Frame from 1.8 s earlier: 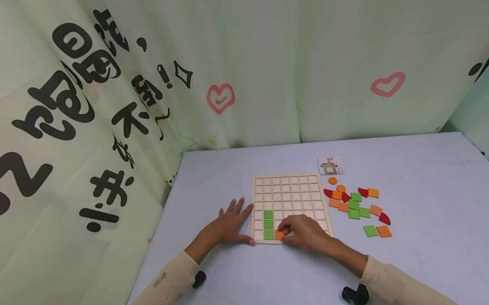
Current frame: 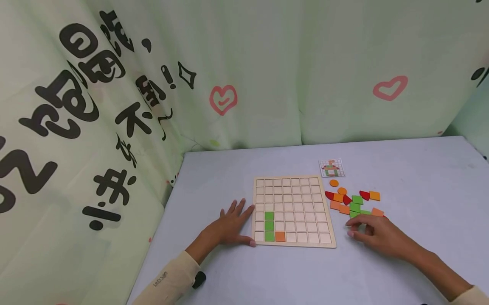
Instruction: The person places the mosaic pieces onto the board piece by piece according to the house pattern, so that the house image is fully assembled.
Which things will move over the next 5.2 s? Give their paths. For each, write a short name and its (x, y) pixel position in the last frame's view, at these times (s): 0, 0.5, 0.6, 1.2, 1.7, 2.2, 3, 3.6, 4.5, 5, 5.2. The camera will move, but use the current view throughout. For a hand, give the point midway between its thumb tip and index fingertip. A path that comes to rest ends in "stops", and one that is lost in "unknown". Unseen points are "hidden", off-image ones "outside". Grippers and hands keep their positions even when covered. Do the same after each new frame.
orange square tile: (386, 234) (386, 234) (391, 234) (391, 231) (391, 231) (392, 232) (393, 235) (377, 231) (343, 228) (325, 228) (320, 229)
right hand: (351, 229) (387, 234) (390, 235) (395, 231) (393, 230) (395, 231) (392, 232) (377, 229) (346, 227) (330, 227) (324, 227)

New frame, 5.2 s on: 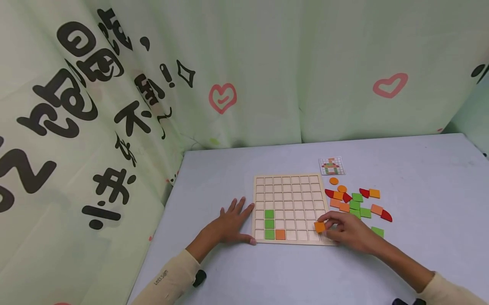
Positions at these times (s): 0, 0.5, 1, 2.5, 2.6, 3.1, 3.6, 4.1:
orange square tile: (320, 227) (306, 229) (300, 231) (291, 234) stops
right hand: (324, 225) (312, 227) (305, 230) (297, 233) (297, 234) (298, 236) (320, 232) (360, 230)

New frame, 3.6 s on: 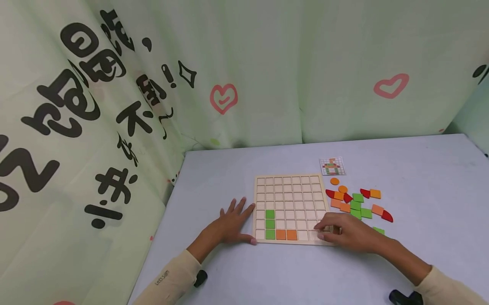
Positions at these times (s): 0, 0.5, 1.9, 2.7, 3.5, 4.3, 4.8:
green square tile: (379, 230) (379, 230) (374, 232) (353, 233) (331, 230) (317, 231) (310, 234)
right hand: (320, 232) (361, 230) (374, 231) (355, 232) (335, 230) (323, 231) (315, 233)

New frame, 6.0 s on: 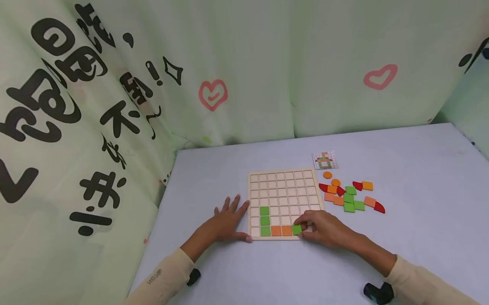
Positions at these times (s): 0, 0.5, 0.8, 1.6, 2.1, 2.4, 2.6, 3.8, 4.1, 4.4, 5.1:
green square tile: (359, 205) (359, 205) (359, 205) (359, 205) (359, 205) (359, 204) (359, 203) (359, 204) (360, 205) (356, 206) (335, 212)
right hand: (302, 230) (303, 229) (303, 230) (328, 209) (352, 202) (358, 205) (359, 206) (359, 206) (358, 207) (353, 207) (335, 213)

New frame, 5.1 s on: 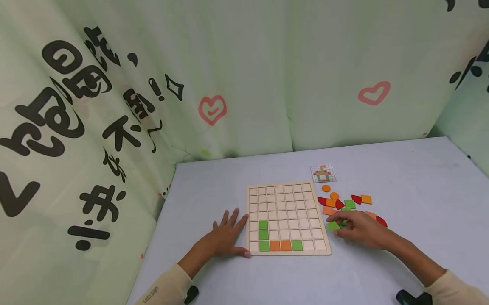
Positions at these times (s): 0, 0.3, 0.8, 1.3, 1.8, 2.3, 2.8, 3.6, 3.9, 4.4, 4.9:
green square tile: (334, 226) (324, 230) (317, 230) (308, 235) (301, 232) (299, 232) (295, 234) stops
right hand: (334, 227) (326, 229) (320, 230) (310, 235) (305, 231) (302, 231) (299, 233) (299, 232) (299, 234) (315, 230) (342, 221)

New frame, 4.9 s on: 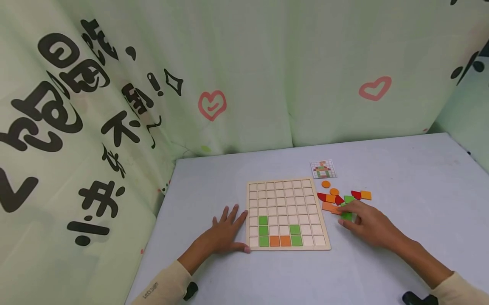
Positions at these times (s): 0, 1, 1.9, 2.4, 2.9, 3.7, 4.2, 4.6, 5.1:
green square tile: (347, 217) (344, 220) (337, 220) (326, 221) (316, 221) (302, 220) (296, 219) stops
right hand: (342, 217) (346, 220) (339, 219) (329, 220) (322, 219) (309, 219) (302, 218) (299, 219) (298, 218)

